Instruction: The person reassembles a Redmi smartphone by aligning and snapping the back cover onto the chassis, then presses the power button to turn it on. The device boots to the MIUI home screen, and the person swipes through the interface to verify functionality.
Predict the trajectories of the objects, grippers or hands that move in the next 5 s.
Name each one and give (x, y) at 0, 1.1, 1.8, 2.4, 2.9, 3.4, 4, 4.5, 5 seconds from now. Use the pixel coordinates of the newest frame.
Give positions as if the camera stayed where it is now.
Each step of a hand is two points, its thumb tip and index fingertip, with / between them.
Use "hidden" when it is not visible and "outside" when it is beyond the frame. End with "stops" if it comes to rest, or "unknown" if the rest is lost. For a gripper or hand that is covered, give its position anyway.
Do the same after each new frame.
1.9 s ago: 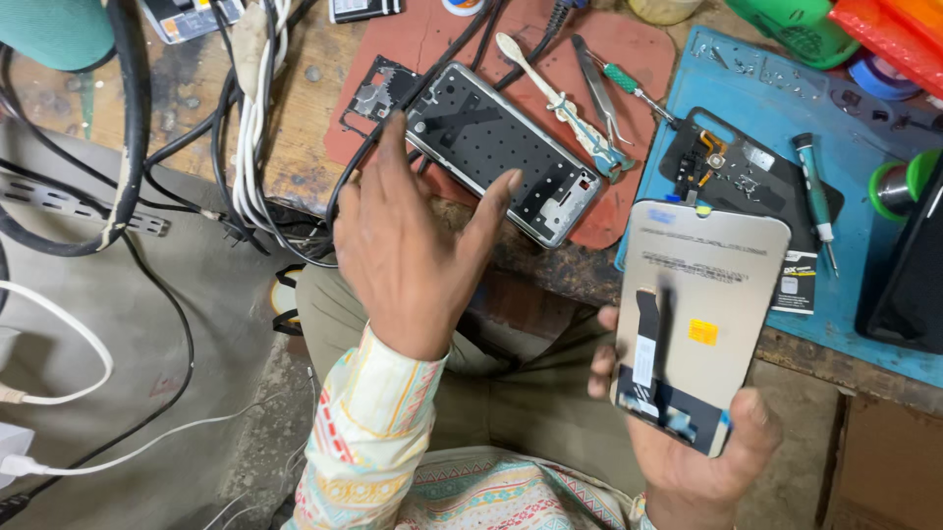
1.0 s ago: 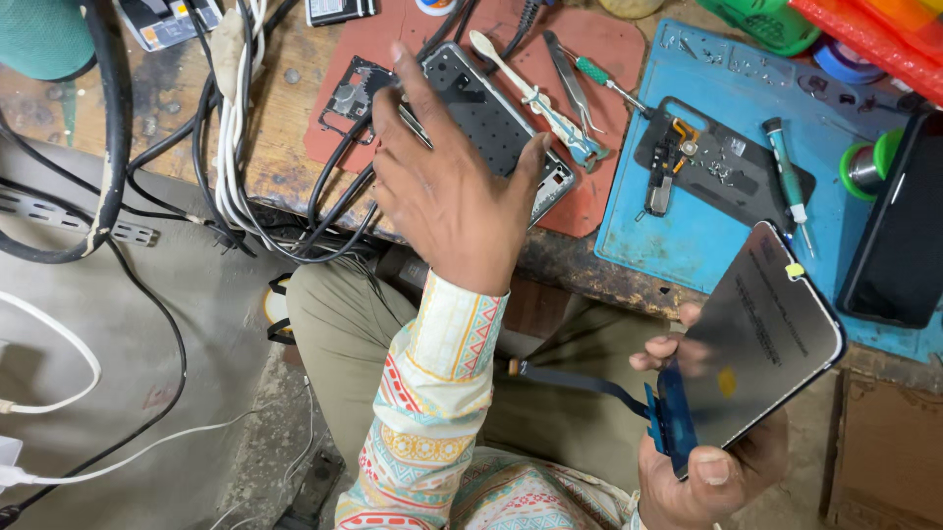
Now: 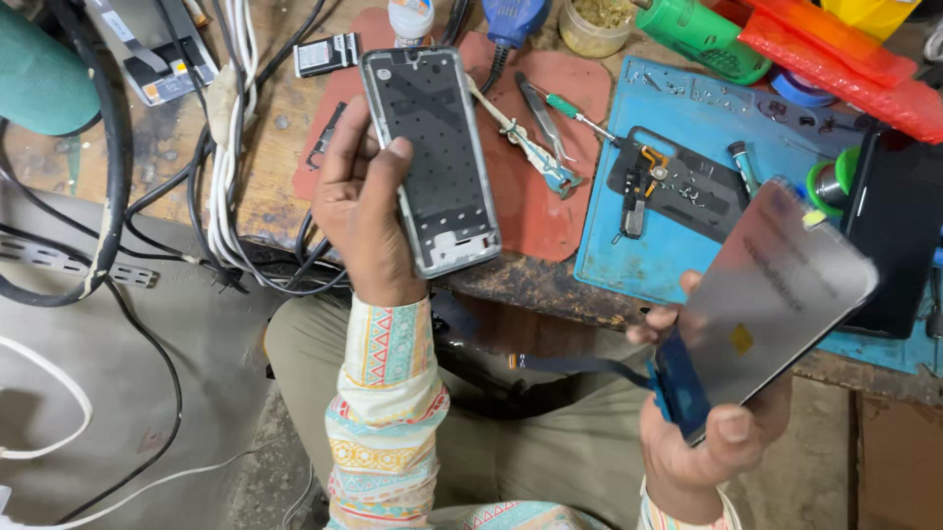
silver phone chassis: (432, 162) (415, 165) (423, 181) (442, 183) (474, 212) (472, 226) (457, 251) (468, 256) (470, 260)
phone display panel with flex cable: (759, 309) (775, 226) (702, 237) (651, 226) (614, 226) (583, 223) (559, 247) (537, 250) (522, 257)
left hand: (398, 148)/(369, 99) (342, 153)/(375, 109) (340, 178)/(400, 117) (392, 197)/(391, 139) (448, 243)/(408, 151) (446, 267)/(413, 158) (433, 282)/(404, 141) (442, 287)/(413, 148) (446, 287)/(420, 150)
right hand: (729, 411)/(735, 296) (763, 318)/(764, 218) (630, 347)/(682, 244) (608, 319)/(683, 208) (571, 310)/(647, 190) (548, 316)/(632, 190) (538, 336)/(609, 212) (525, 347)/(588, 209) (514, 345)/(572, 211)

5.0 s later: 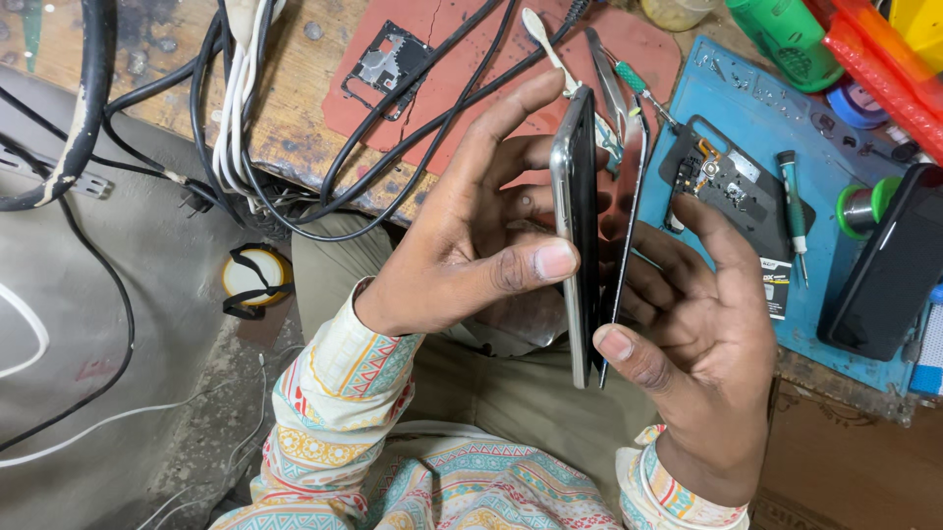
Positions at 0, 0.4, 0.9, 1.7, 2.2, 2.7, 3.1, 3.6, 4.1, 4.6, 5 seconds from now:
silver phone chassis: (576, 233) (578, 230) (565, 229) (568, 185) (560, 219) (564, 228) (579, 251) (605, 321) (620, 325) (645, 322) (516, 190)
phone display panel with flex cable: (625, 238) (604, 240) (582, 225) (561, 193) (553, 237) (555, 249) (572, 269) (603, 344) (619, 355) (640, 346) (510, 200)
left hand: (567, 262)/(545, 90) (573, 259)/(549, 103) (558, 260)/(542, 111) (504, 228)/(466, 159) (484, 244)/(437, 158) (494, 251)/(455, 201) (506, 280)/(461, 230) (572, 361)/(558, 303) (570, 371)/(573, 308) (609, 383)/(592, 285) (437, 218)/(377, 113)
right hand: (605, 334)/(687, 198) (594, 331)/(668, 202) (579, 338)/(616, 229) (697, 325)/(754, 242) (691, 355)/(728, 318) (726, 355)/(752, 319) (743, 353)/(771, 321) (674, 383)/(723, 303) (709, 350)/(752, 296) (738, 326)/(768, 267) (687, 373)/(748, 291)

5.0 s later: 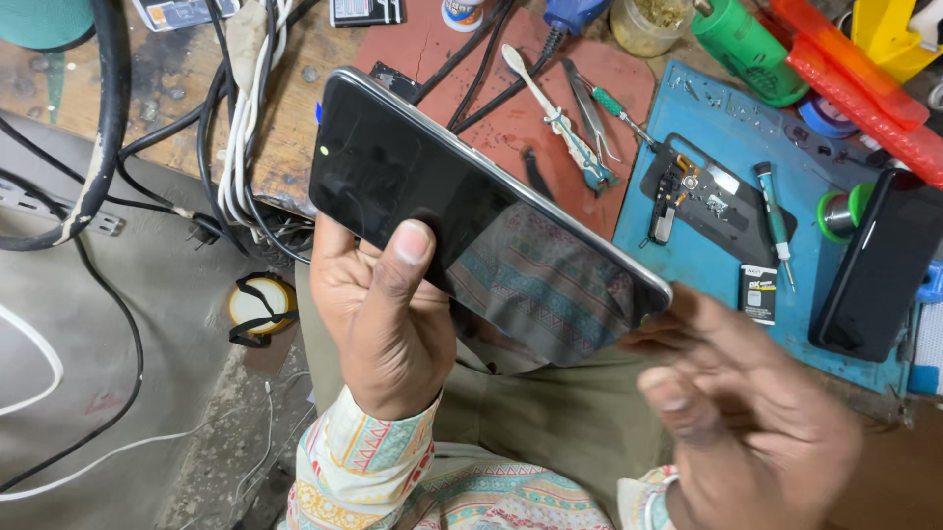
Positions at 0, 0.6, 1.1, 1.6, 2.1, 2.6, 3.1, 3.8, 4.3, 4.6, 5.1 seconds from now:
silver phone chassis: (491, 209) (518, 215) (533, 227) (610, 311) (606, 299) (657, 309) (644, 339) (630, 350) (663, 352) (657, 333) (641, 329)
phone display panel with flex cable: (486, 218) (514, 222) (530, 232) (604, 317) (583, 303) (611, 322) (601, 336) (588, 345) (622, 359) (615, 360) (595, 346)
left hand: (422, 235)/(369, 151) (459, 247)/(399, 173) (486, 268)/(427, 191) (561, 328)/(550, 220) (585, 373)/(536, 198) (580, 413)/(536, 215) (569, 449)/(496, 225) (605, 469)/(487, 282) (623, 486)/(498, 300) (616, 440)/(539, 273) (614, 427)/(552, 281)
right hand: (652, 361)/(702, 287) (641, 341)/(666, 304) (683, 343)/(669, 305) (731, 413)/(625, 280) (659, 426)/(706, 317) (728, 423)/(758, 322) (733, 336)/(682, 307) (704, 392)/(700, 317) (721, 331)/(677, 306) (744, 346)/(701, 293) (683, 421)/(706, 323)

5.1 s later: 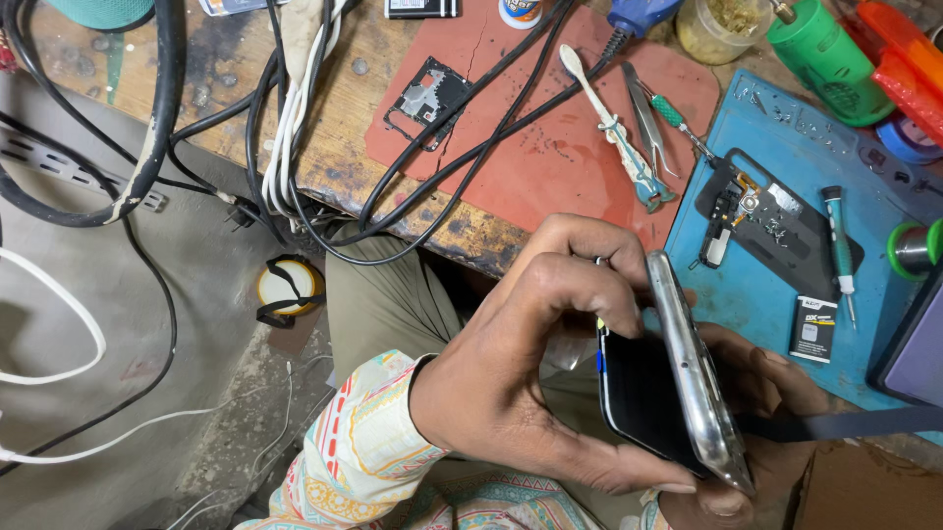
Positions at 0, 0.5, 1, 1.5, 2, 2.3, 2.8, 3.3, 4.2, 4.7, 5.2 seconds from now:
silver phone chassis: (697, 375) (676, 356) (673, 351) (602, 289) (633, 251) (632, 254) (609, 230) (565, 188) (466, 165) (483, 186) (481, 187)
phone display panel with flex cable: (642, 386) (605, 333) (609, 310) (598, 298) (628, 254) (629, 256) (606, 232) (562, 190) (461, 167) (480, 188) (477, 189)
black smartphone with purple call screen: (917, 339) (917, 339) (917, 339) (917, 339) (917, 339) (917, 339) (917, 339) (914, 294) outside outside outside
left hand: (661, 486)/(615, 328) (667, 471)/(602, 289) (708, 437)/(637, 207) (581, 277)/(554, 202) (580, 268)/(565, 197) (585, 278)/(563, 208) (568, 252)/(532, 187) (529, 214)/(499, 153) (437, 157)/(411, 87) (466, 178)/(439, 100) (465, 176)/(437, 100)
right hand: (729, 475)/(764, 368) (724, 491)/(723, 358) (718, 474)/(705, 343) (661, 412)/(737, 385) (715, 357)/(722, 326) (718, 358)/(717, 331) (894, 366)/outside (871, 308)/(892, 303) (866, 319)/(905, 332) (932, 431)/(899, 420) (925, 422)/(930, 389)

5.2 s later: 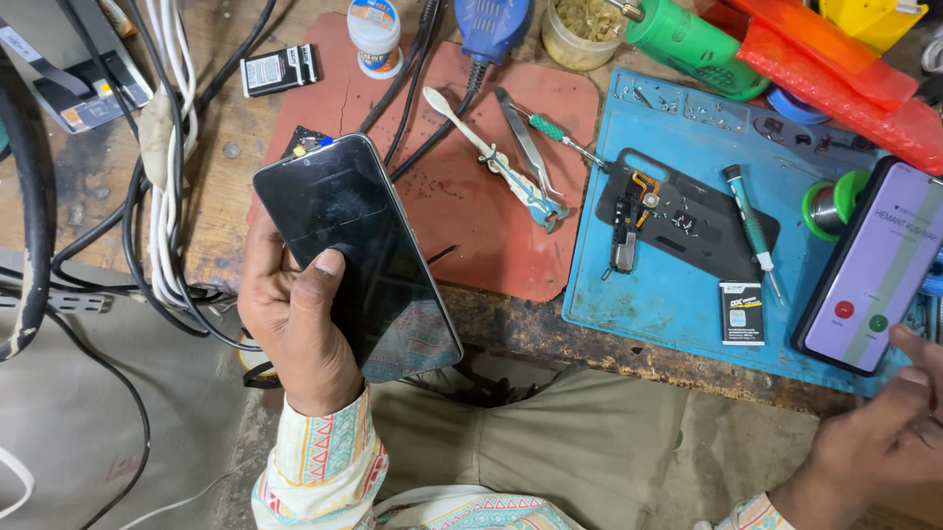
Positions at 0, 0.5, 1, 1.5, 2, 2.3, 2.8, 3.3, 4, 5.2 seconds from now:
silver phone chassis: (359, 256) (358, 257) (350, 256) (434, 257) (442, 280) (484, 314) (545, 371) (560, 381) (569, 381) (452, 266)
phone display panel with flex cable: (357, 259) (355, 260) (347, 259) (429, 270) (436, 298) (474, 326) (545, 391) (559, 408) (566, 413) (447, 270)
left hand: (334, 253)/(292, 183) (331, 255)/(290, 185) (324, 256)/(281, 183) (379, 288)/(332, 226) (381, 325)/(323, 230) (439, 336)/(391, 278) (510, 411)/(488, 349) (486, 429)/(483, 358) (486, 443)/(481, 354) (433, 340)/(439, 298)
right hand: (908, 386)/(907, 348) (902, 375)/(903, 338) (922, 436)/(918, 398) (572, 385)/(619, 330) (582, 376)/(619, 342) (579, 398)/(639, 316) (603, 405)/(647, 342) (640, 395)/(649, 342) (665, 393)/(673, 351) (575, 412)/(594, 367)

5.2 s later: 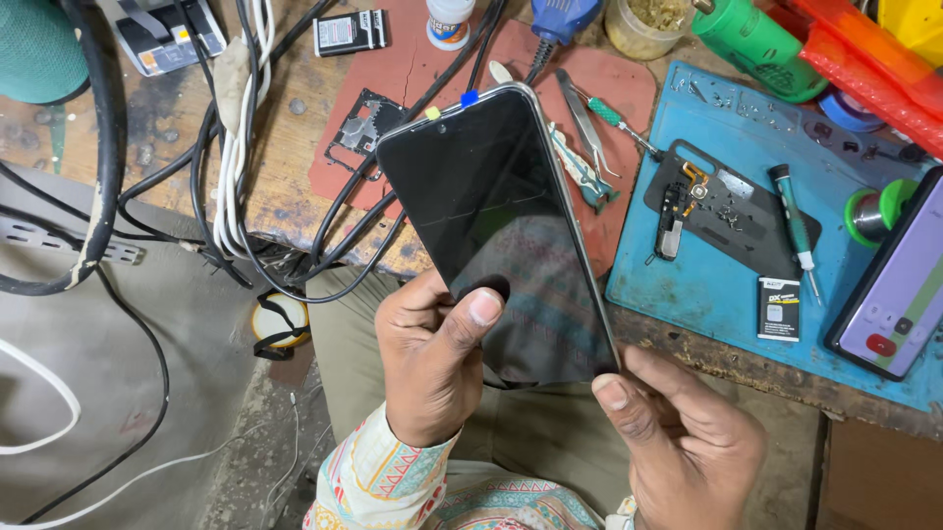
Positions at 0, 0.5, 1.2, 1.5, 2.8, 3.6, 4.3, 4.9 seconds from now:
silver phone chassis: (504, 236) (504, 236) (507, 257) (492, 253) (591, 341) (603, 356) (607, 355) (596, 377)
phone display panel with flex cable: (498, 238) (500, 237) (493, 260) hidden hidden hidden hidden hidden
left hand: (486, 302)/(492, 263) (490, 302)/(495, 267) (498, 306)/(506, 281) (494, 276)/(489, 212) (576, 373)/(596, 262) (581, 395)/(585, 292) (587, 392)/(590, 290) (573, 407)/(598, 287)
right hand: (610, 390)/(631, 349) (610, 384)/(629, 349) (580, 385)/(641, 347) (569, 384)/(579, 367) (603, 355)/(671, 258) (600, 339)/(635, 234) (592, 336)/(631, 256) (619, 351)/(642, 230)

